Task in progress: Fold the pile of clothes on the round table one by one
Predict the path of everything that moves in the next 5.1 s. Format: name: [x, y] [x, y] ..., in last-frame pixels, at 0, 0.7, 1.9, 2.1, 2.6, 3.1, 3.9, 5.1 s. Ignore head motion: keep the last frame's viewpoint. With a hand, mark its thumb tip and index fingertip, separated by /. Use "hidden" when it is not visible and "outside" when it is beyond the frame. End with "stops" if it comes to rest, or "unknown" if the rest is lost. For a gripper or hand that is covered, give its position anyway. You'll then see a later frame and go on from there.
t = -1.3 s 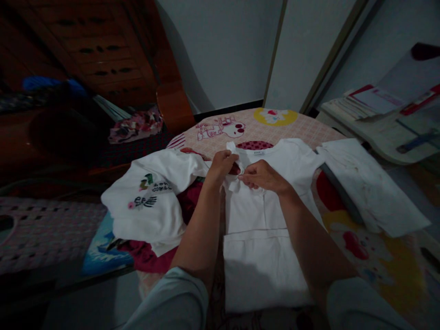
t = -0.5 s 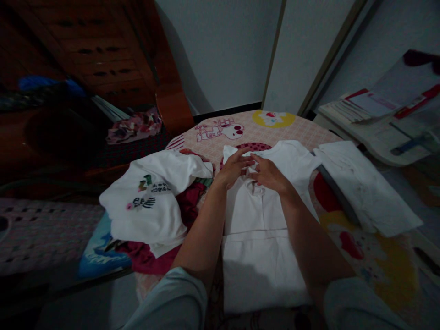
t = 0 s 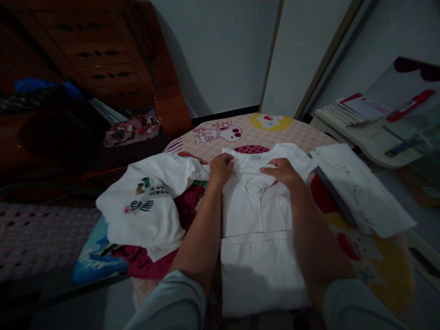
left hand: [230, 164]/[234, 159] [227, 167]/[231, 161] [250, 169]/[248, 173] [263, 197]/[259, 194] [259, 194]/[267, 194] [263, 201]/[265, 203] [267, 187]/[271, 171] [276, 179]/[267, 162]
right hand: [262, 172]/[265, 171] [267, 161]/[267, 162] [272, 160]/[274, 161] [271, 165]/[272, 162] [277, 161]/[277, 158] [274, 162]/[273, 160] [310, 156]/[314, 157] [298, 149]/[296, 151]

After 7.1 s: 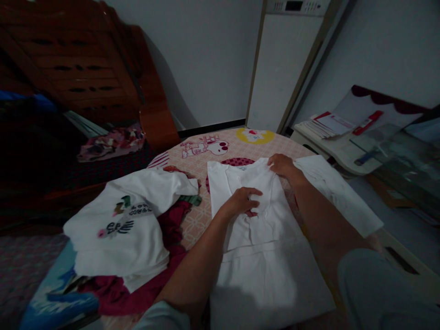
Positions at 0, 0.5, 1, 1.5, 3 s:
left hand: [258, 205]/[262, 196] [257, 205]/[260, 189] [255, 189]/[252, 176] [244, 183]/[244, 174] [249, 224]/[251, 220]

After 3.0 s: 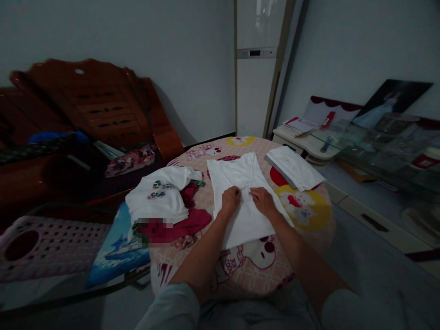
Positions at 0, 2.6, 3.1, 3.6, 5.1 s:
plain white T-shirt: [245, 197] [238, 174] [237, 179] [241, 201] [243, 198]
left hand: [238, 193]/[240, 192] [208, 159]/[206, 156] [219, 197]/[213, 188] [218, 221]/[214, 205] [218, 194]/[216, 199]
right hand: [254, 196]/[247, 195] [257, 151]/[254, 149] [264, 185]/[266, 186] unknown

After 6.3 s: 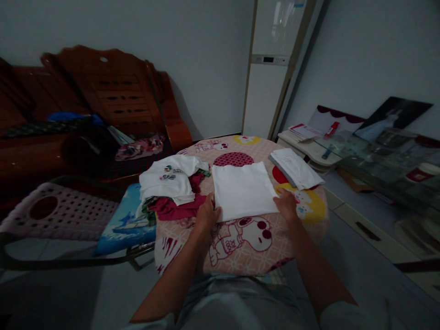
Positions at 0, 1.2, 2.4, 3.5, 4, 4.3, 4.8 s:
left hand: [218, 208]/[213, 195] [242, 193]/[243, 182] [246, 197]/[243, 184] [224, 185]/[219, 175] [218, 171]/[214, 173] [222, 167]/[217, 168] [219, 184]/[220, 181]
right hand: [276, 197]/[275, 188] [249, 184]/[250, 176] [252, 184]/[255, 176] [262, 181]/[261, 178] unknown

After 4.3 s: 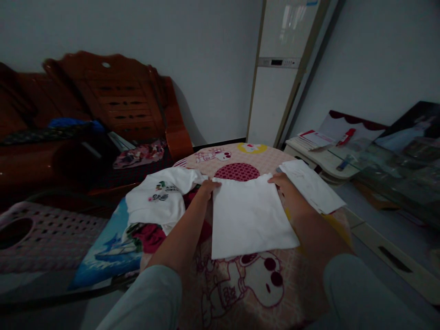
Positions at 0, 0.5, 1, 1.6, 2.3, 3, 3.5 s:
plain white T-shirt: [250, 215] [251, 218] [252, 225] [247, 206] stops
left hand: [224, 182]/[219, 183] [219, 209]/[220, 203] [221, 207]/[228, 202] [227, 189]/[232, 182] [236, 198]/[237, 187] [237, 198]/[237, 187] [243, 203]/[243, 191]
right hand: [268, 181]/[270, 179] [285, 200]/[282, 196] [276, 202]/[272, 199] [266, 185]/[261, 179] [258, 189]/[255, 182] [249, 197]/[249, 186] [252, 193]/[250, 185]

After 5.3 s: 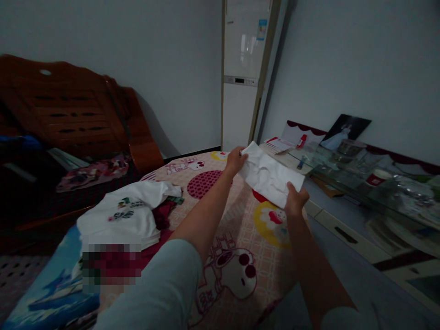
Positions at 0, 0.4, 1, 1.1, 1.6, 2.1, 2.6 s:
plain white T-shirt: [271, 175] [275, 182] [275, 185] stops
white shirt with floral print: [122, 214] [122, 214] [122, 214] [122, 214] [122, 214] [126, 214] [141, 212]
right hand: [288, 183]/[290, 183] [290, 196]/[291, 195] [231, 202]/[230, 196] [231, 203]/[230, 198] stops

